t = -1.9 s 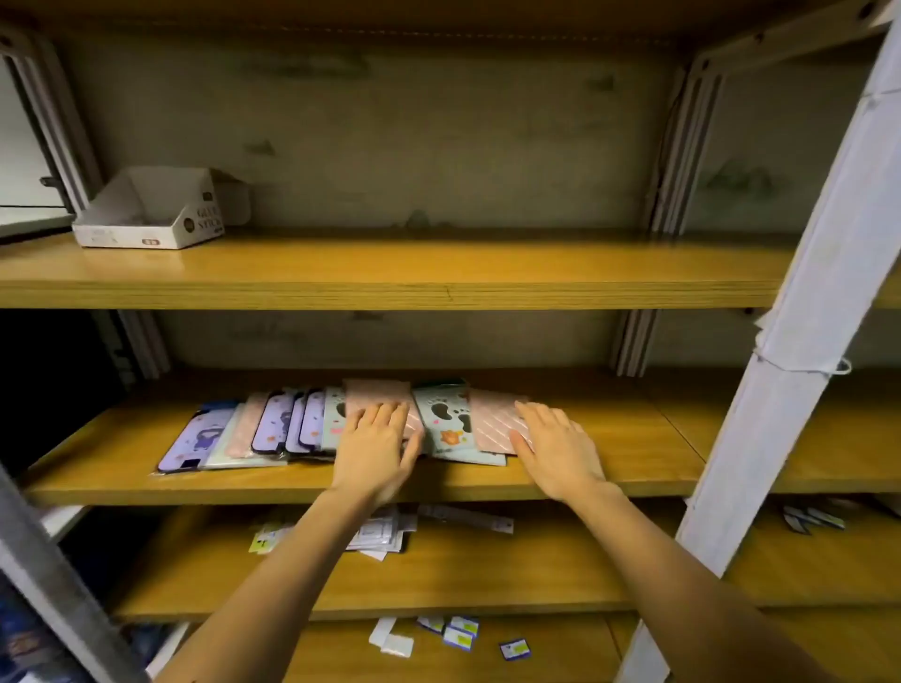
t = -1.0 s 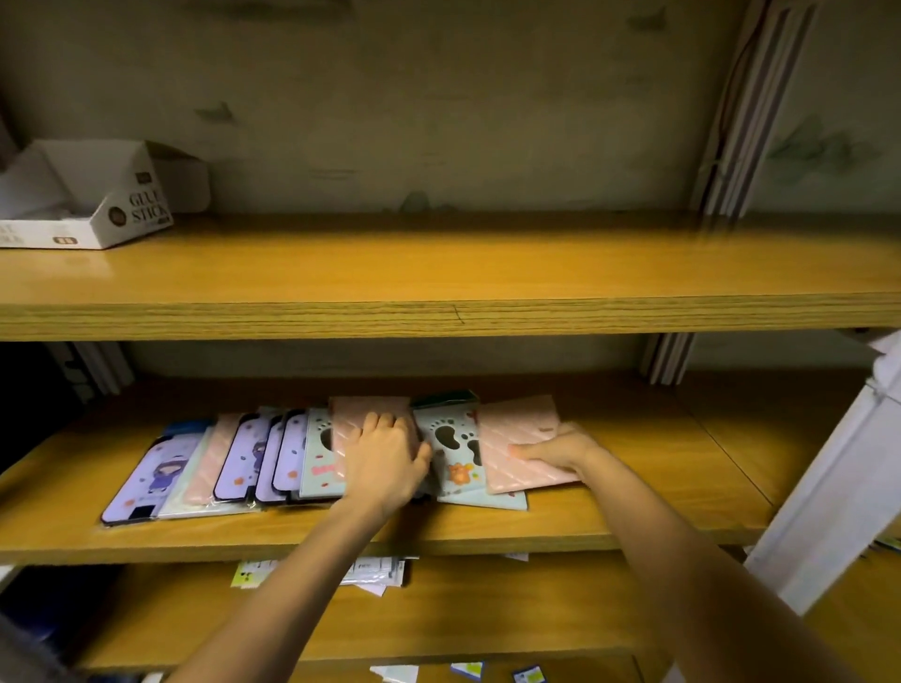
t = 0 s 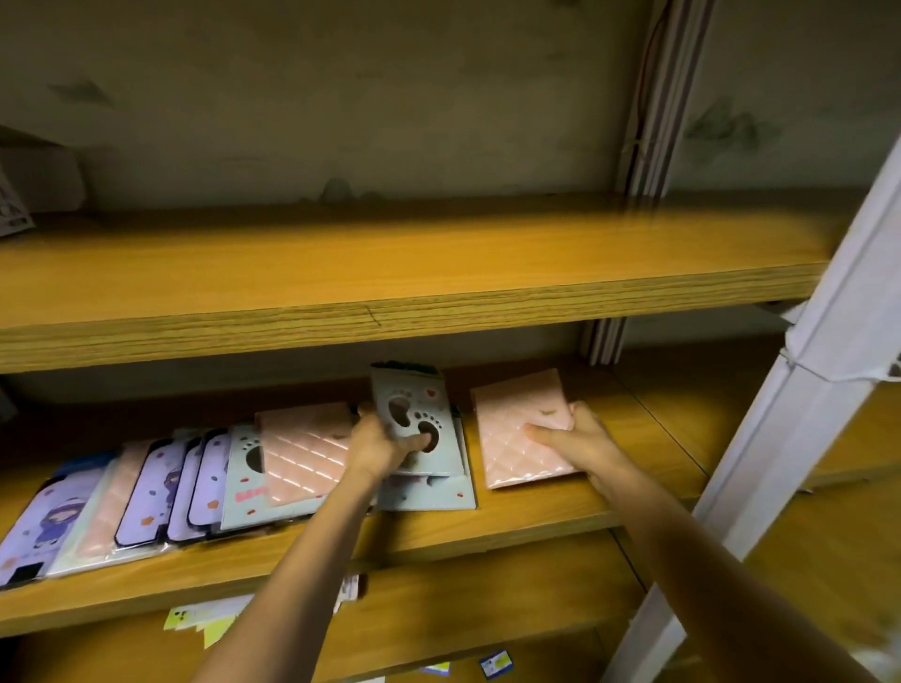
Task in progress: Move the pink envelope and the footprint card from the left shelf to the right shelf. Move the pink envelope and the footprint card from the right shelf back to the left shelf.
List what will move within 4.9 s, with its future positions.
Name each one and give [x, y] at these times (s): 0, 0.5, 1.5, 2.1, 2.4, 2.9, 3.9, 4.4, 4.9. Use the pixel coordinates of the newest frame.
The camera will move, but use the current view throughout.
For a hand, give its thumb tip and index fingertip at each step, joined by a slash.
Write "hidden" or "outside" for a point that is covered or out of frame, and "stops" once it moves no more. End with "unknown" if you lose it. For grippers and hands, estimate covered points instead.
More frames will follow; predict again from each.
pink quilted envelope: [524, 428] [625, 509] outside outside outside outside outside stops
footprint card with orange bear: [417, 420] [468, 479] outside outside outside outside outside stops
left hand: [432, 434]/[404, 422] [467, 493]/[456, 458] outside outside outside outside outside outside outside/[818, 645]
right hand: [525, 426]/[551, 411] [645, 501]/[658, 492] outside outside outside outside outside outside outside/[837, 574]

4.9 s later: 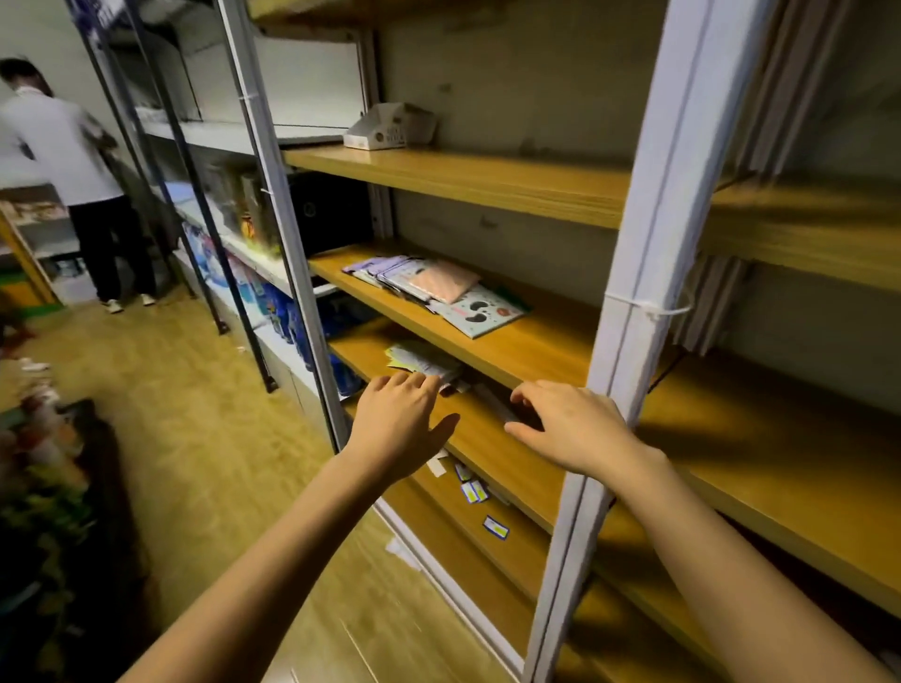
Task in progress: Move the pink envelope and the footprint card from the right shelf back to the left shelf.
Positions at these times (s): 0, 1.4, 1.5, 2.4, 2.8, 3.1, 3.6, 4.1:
pink quilted envelope: [443, 280] [443, 280] [443, 280] [450, 275] [434, 269] [443, 303] [508, 398] [716, 476]
footprint card with pink BEAR lettering: [481, 310] [481, 310] [480, 309] [495, 308] [487, 321] [490, 376] [621, 563] outside
left hand: [464, 406]/[446, 368] [422, 266]/[423, 264] [420, 264]/[419, 264] [452, 284]/[448, 272] [434, 265]/[442, 255] [439, 297]/[459, 287] [505, 387]/[530, 362] [712, 463]/[716, 424]
right hand: [497, 413]/[501, 380] [442, 298]/[511, 303] [445, 299]/[515, 308] [492, 294]/[517, 296] [485, 305]/[505, 315] [490, 361]/[511, 370] [625, 548]/[683, 580] outside

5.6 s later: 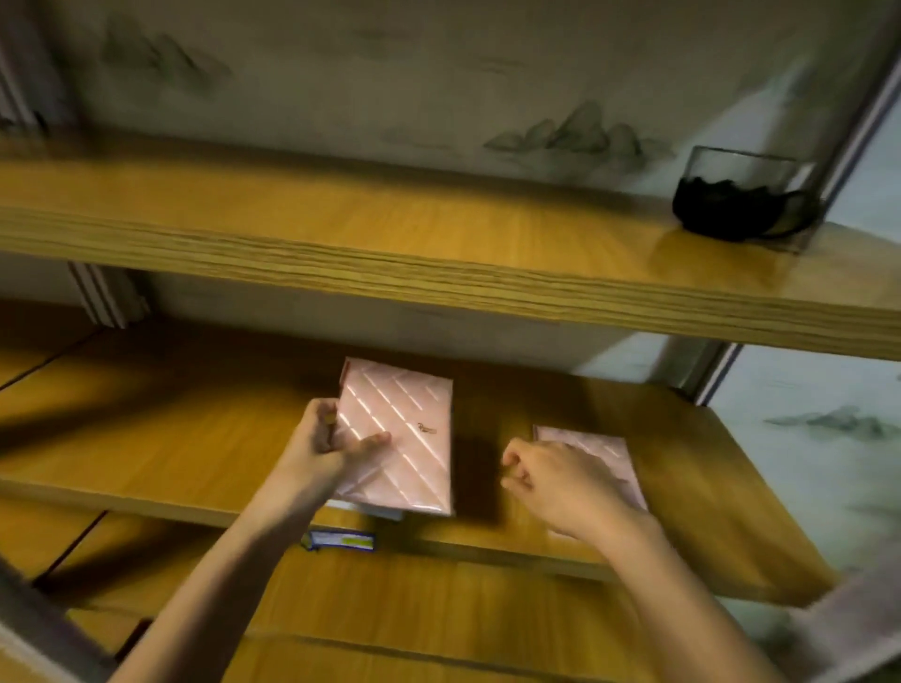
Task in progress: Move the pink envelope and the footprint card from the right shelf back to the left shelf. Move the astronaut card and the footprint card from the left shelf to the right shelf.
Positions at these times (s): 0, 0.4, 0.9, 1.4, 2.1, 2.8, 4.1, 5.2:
pink quilted envelope: [396, 435] [557, 462] [579, 471] stops
left hand: [394, 438]/[369, 411] [569, 465]/[527, 436] [531, 455]/[509, 415] [147, 490]/[131, 445] outside outside outside outside
right hand: [497, 468]/[495, 451] [669, 491]/[645, 478] [606, 485]/[586, 464] [284, 487]/[280, 459] outside outside outside outside

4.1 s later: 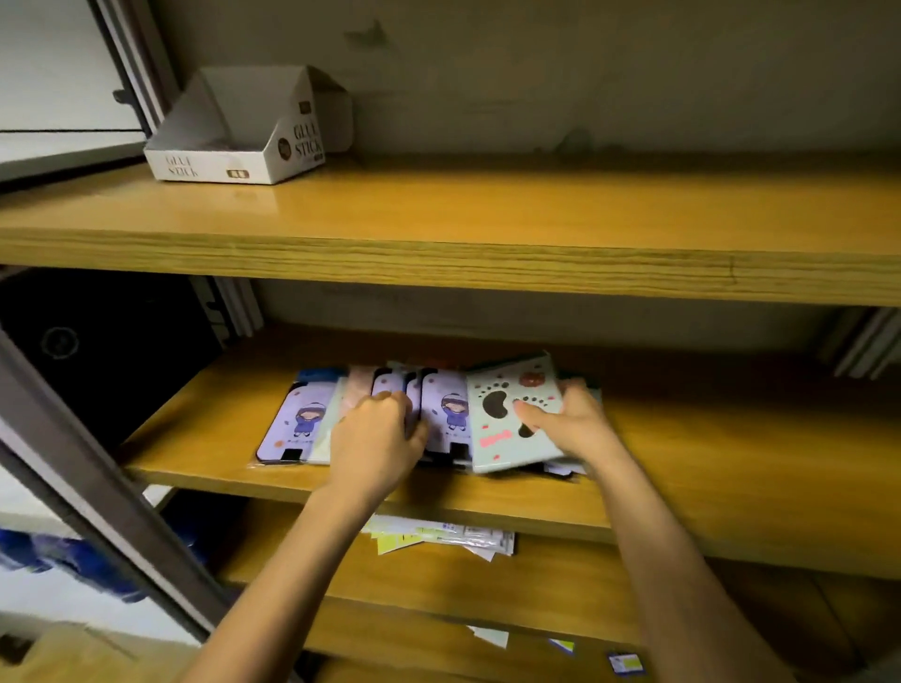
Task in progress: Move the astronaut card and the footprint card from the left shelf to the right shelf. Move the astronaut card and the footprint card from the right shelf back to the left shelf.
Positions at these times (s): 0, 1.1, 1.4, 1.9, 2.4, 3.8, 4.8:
footprint card with pink BEAR lettering: [514, 411] [667, 448] [847, 523] outside outside outside outside
purple astronaut card: [446, 411] [470, 375] [649, 443] outside outside outside outside
left hand: [432, 408]/[410, 413] [479, 385]/[447, 379] [643, 445]/[623, 429] outside outside outside outside
right hand: [509, 406]/[543, 400] [673, 442]/[703, 428] [866, 511]/[891, 503] outside outside outside outside

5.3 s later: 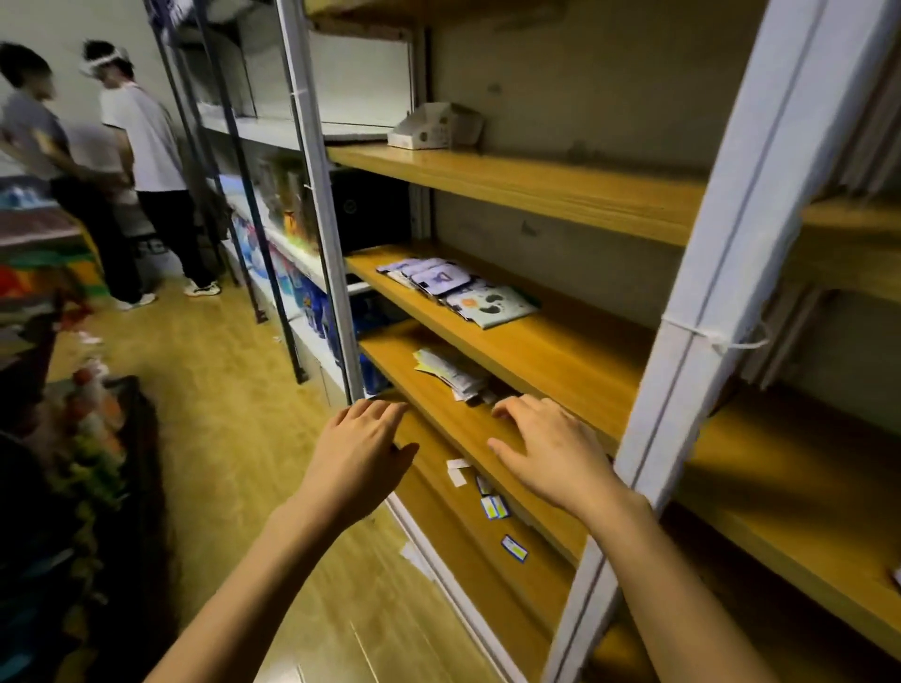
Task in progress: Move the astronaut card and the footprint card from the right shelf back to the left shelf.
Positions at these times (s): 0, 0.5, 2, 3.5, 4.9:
footprint card with orange bear: [494, 304] [494, 304] [494, 300] [509, 400] outside
purple astronaut card: [441, 277] [441, 277] [441, 277] [489, 334] outside
left hand: [426, 433]/[417, 387] [382, 345]/[385, 317] [425, 258]/[425, 257] [462, 309]/[481, 308] outside
right hand: [482, 427]/[485, 395] [438, 344]/[447, 325] [486, 290]/[515, 304] [499, 387]/[528, 407] outside

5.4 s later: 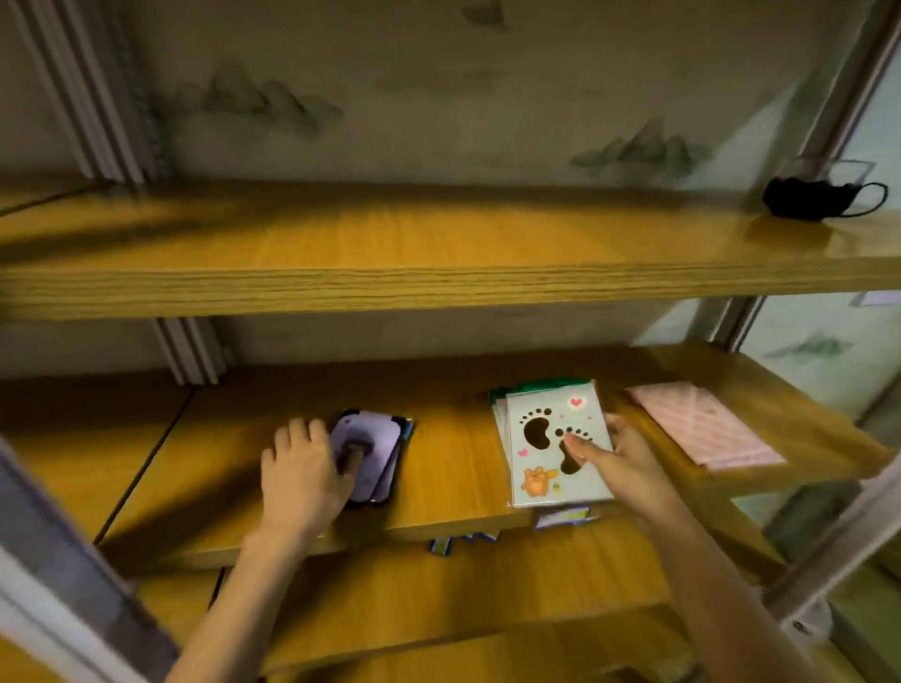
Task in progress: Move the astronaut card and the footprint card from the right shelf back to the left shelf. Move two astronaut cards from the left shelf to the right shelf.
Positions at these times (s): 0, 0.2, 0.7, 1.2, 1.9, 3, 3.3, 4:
left hand: [358, 444]/[321, 422] [370, 439]/[334, 418] [351, 480]/[312, 450] [46, 648]/[4, 642] outside outside outside outside
right hand: [562, 435]/[579, 419] [558, 423]/[576, 414] [499, 424]/[480, 396] [218, 551]/[165, 543] outside outside outside outside

